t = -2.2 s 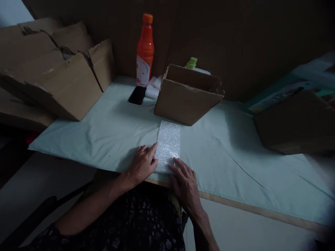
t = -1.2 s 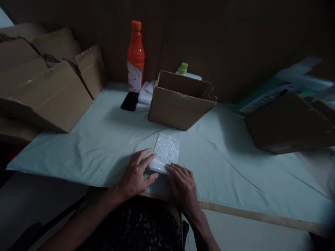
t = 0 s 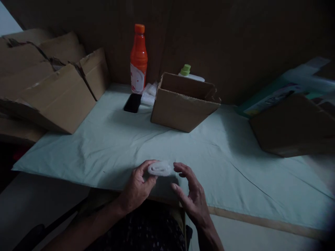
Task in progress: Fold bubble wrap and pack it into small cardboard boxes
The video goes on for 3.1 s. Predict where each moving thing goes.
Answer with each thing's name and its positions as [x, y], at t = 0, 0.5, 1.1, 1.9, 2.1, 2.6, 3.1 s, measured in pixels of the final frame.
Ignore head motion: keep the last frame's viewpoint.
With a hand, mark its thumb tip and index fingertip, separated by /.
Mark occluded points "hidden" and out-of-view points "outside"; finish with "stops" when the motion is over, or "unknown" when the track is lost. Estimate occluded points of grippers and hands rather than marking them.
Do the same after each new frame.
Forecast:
bubble wrap strip: [160, 169] [167, 168] [216, 135] [170, 103] [165, 106] hidden hidden
small cardboard box with red packet: [183, 103] [183, 103] [187, 103] stops
left hand: [158, 174]/[162, 165] [155, 172]/[165, 166] [162, 102]/[169, 95] [159, 116]/[168, 110] [160, 115]/[168, 110] [160, 114]/[167, 107] [160, 117]/[155, 101]
right hand: [172, 182]/[174, 166] [171, 170]/[168, 163] [227, 137]/[223, 131] [174, 102]/[173, 104] [168, 107]/[168, 108] [165, 108]/[164, 109] [203, 121]/[206, 116]

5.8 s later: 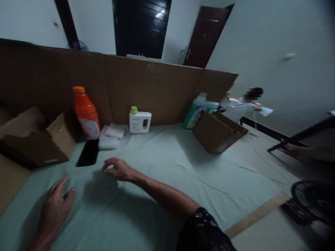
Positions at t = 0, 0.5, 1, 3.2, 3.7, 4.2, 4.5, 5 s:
small cardboard box with shiny snack bag: [219, 132] [220, 134] [157, 159] [144, 152] stops
bubble wrap strip: hidden hidden hidden [118, 123] [89, 199] [91, 225] [95, 223] [123, 226]
left hand: [72, 185]/[71, 176] [76, 188]/[77, 183] [87, 197]/[85, 184] [109, 123]/[110, 123] [74, 218]/[78, 216] outside/[65, 248] [78, 231]/[81, 208] [109, 218]/[117, 202]
right hand: [106, 171]/[103, 170] [218, 120]/[219, 119] [176, 169]/[175, 172] unknown

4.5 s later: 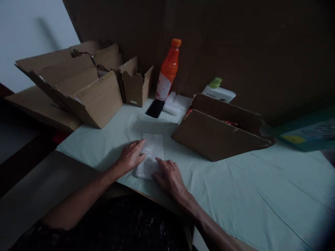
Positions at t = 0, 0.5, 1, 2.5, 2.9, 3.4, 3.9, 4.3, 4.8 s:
small cardboard box with shiny snack bag: [220, 130] [220, 130] [217, 130] [204, 118] stops
bubble wrap strip: [151, 156] [170, 170] [166, 177] [169, 172] [169, 169] [171, 164] [173, 163] [168, 165] [170, 160]
left hand: [142, 153]/[145, 142] [163, 159]/[171, 153] [178, 140]/[178, 124] [156, 184]/[163, 177] [156, 177]/[164, 162] [160, 182]/[166, 179] [166, 166]/[171, 162] [159, 170]/[166, 166] [157, 164]/[158, 151]
right hand: [155, 172]/[154, 160] [176, 205]/[173, 203] [221, 156]/[223, 153] [186, 203]/[186, 192] [166, 199]/[165, 186] [173, 185]/[168, 179] [173, 182]/[173, 173] [174, 177]/[172, 170] [176, 171]/[174, 166]

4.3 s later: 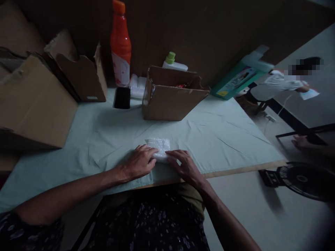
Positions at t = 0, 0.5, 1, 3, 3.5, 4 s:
small cardboard box with shiny snack bag: [172, 94] [172, 94] [172, 94] [173, 124] [167, 118] [134, 113]
bubble wrap strip: [159, 149] [159, 144] [167, 156] [197, 126] [172, 114] [153, 106]
left hand: [154, 158]/[159, 151] [151, 154]/[145, 141] [166, 156]/[156, 143] [150, 139]/[156, 134] [150, 135]/[142, 119] [125, 148]/[108, 137]
right hand: [169, 157]/[164, 152] [168, 152]/[164, 148] [176, 163]/[171, 152] unknown

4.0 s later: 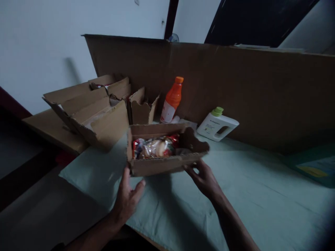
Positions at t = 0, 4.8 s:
small cardboard box with shiny snack bag: [163, 149] [120, 125]
bubble wrap strip: [182, 151] [131, 115]
left hand: [142, 178]/[134, 160] [140, 208]/[148, 189]
right hand: [183, 165]/[184, 161] [153, 188]/[149, 174]

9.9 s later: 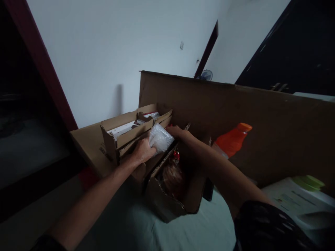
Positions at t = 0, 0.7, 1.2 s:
left hand: [153, 147]/[154, 143] [156, 148]/[156, 136] [159, 149]/[157, 141]
right hand: [162, 133]/[163, 129] [158, 113]/[157, 114] [148, 121]/[148, 118]

